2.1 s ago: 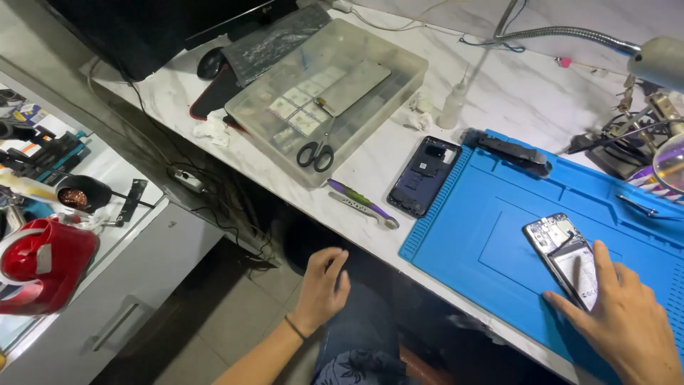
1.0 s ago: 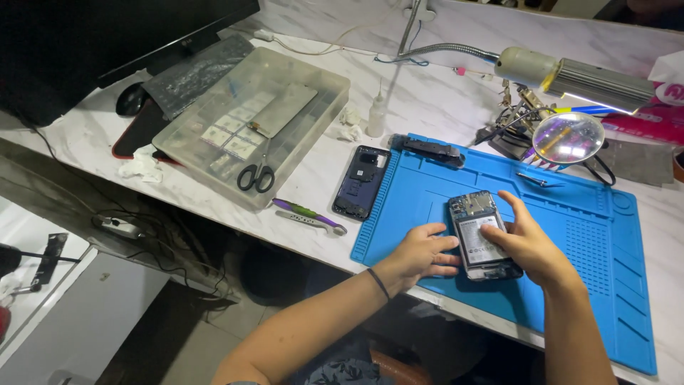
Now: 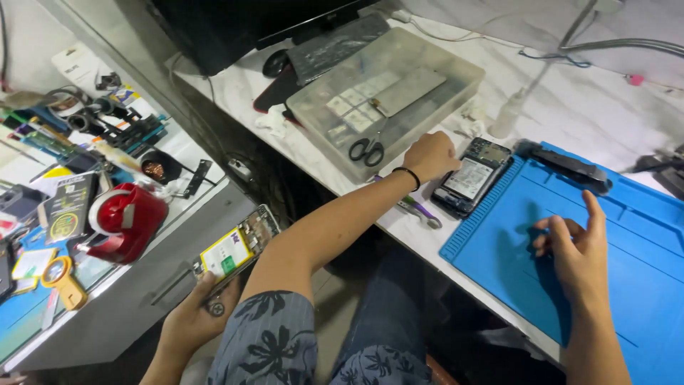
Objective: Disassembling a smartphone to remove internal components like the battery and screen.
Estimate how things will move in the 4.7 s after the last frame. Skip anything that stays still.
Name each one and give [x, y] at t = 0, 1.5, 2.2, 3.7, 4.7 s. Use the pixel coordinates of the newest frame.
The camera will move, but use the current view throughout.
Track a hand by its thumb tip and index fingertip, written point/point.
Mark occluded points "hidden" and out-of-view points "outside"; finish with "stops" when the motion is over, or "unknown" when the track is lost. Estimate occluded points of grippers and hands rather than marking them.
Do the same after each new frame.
silver phone frame with orange ribbon cable: hidden [451, 191] [573, 281] [570, 278] [562, 276]
yellow-edged phone battery: hidden [428, 197] [564, 276] [554, 273] [560, 209]
left hand: [453, 164]/[440, 159] [416, 222]/[489, 134] [563, 310]/[616, 231] [527, 280]/[624, 241] [542, 211]/[599, 195]
right hand: [555, 218]/[584, 192] [579, 225]/[610, 196] outside outside outside

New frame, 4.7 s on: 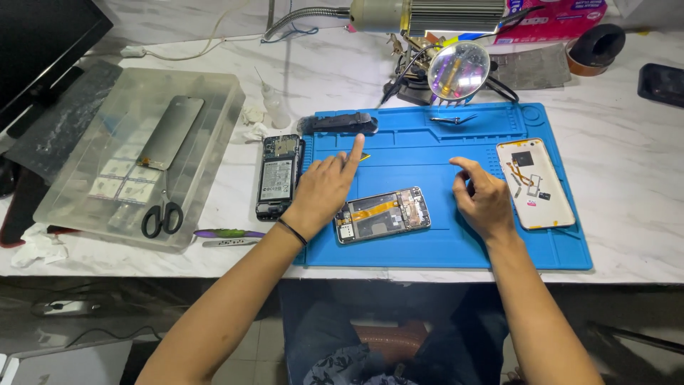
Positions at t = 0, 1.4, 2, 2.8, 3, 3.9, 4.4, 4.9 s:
silver phone frame with orange ribbon cable: [382, 215] [372, 213] [355, 212] [355, 209] [361, 215] [397, 210] stops
pale pink phone back cover with small parts: [535, 183] [535, 183] [530, 175] hidden hidden [482, 189] stops
left hand: [340, 174]/[362, 140] [365, 248]/[341, 173] [352, 247]/[316, 172] [362, 251]/[317, 170] [381, 253]/[330, 165] [391, 241]/[363, 164] [298, 191]/[239, 148] [282, 202]/[237, 139]
right hand: [461, 175]/[452, 164] [460, 179]/[451, 166] [509, 205]/[572, 160] unknown

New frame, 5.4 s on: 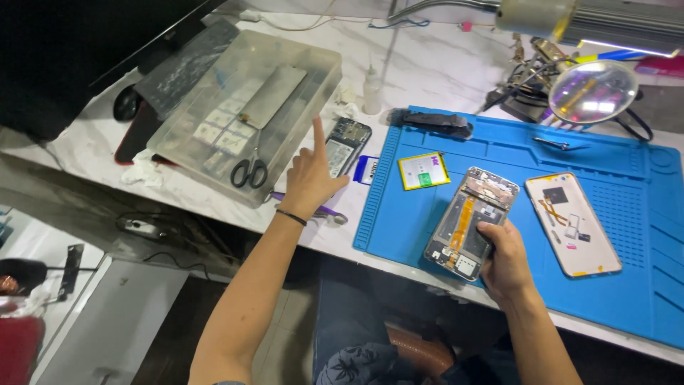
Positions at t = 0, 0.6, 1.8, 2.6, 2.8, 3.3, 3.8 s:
silver phone frame with orange ribbon cable: [472, 224] [477, 223] [489, 234] [489, 238] [488, 232] [493, 241] [489, 240]
blue and white pry card: [367, 170] [369, 169] [413, 156] [466, 192] [461, 193] [470, 194] [470, 194]
left hand: [347, 180]/[316, 117] [365, 178]/[372, 152] [407, 156]/[414, 154] [465, 215]/[464, 204] [472, 218]/[474, 206] [478, 234]/[473, 220] [472, 211]/[466, 193]
right hand: [478, 219]/[475, 214] [483, 215]/[482, 214] [495, 225]/[491, 224] [496, 228]/[492, 231] [492, 225]/[487, 224] [498, 211]/[492, 216] [500, 208]/[496, 214]

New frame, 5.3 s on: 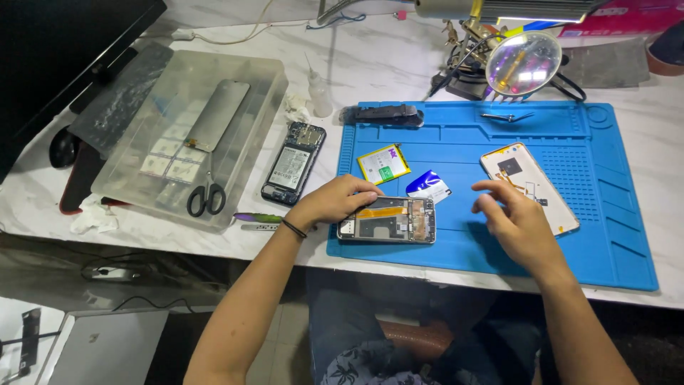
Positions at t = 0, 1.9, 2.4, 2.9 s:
silver phone frame with orange ribbon cable: [387, 219] [417, 195] [423, 198] [430, 202]
blue and white pry card: [429, 187] [424, 205] stops
left hand: [375, 195]/[385, 200] [426, 226]/[418, 196] unknown

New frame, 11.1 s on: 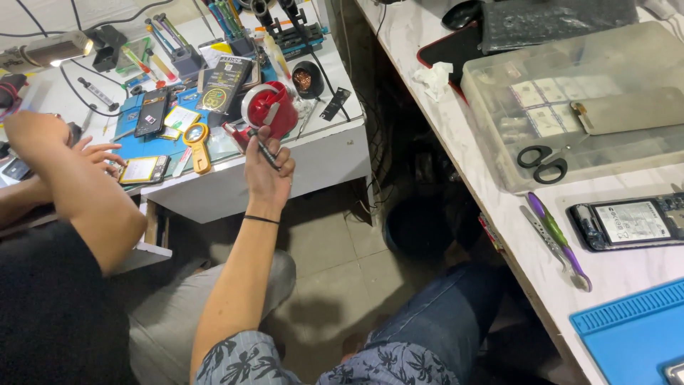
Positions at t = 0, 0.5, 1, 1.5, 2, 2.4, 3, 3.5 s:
silver phone frame with orange ribbon cable: [675, 373] [675, 373] outside outside outside outside outside outside
dark precision screwdriver: [266, 153] [290, 141] [318, 136] outside outside outside outside outside
left hand: [254, 137]/[267, 129] [282, 127]/[283, 129] [311, 115]/[305, 112] outside outside outside outside outside

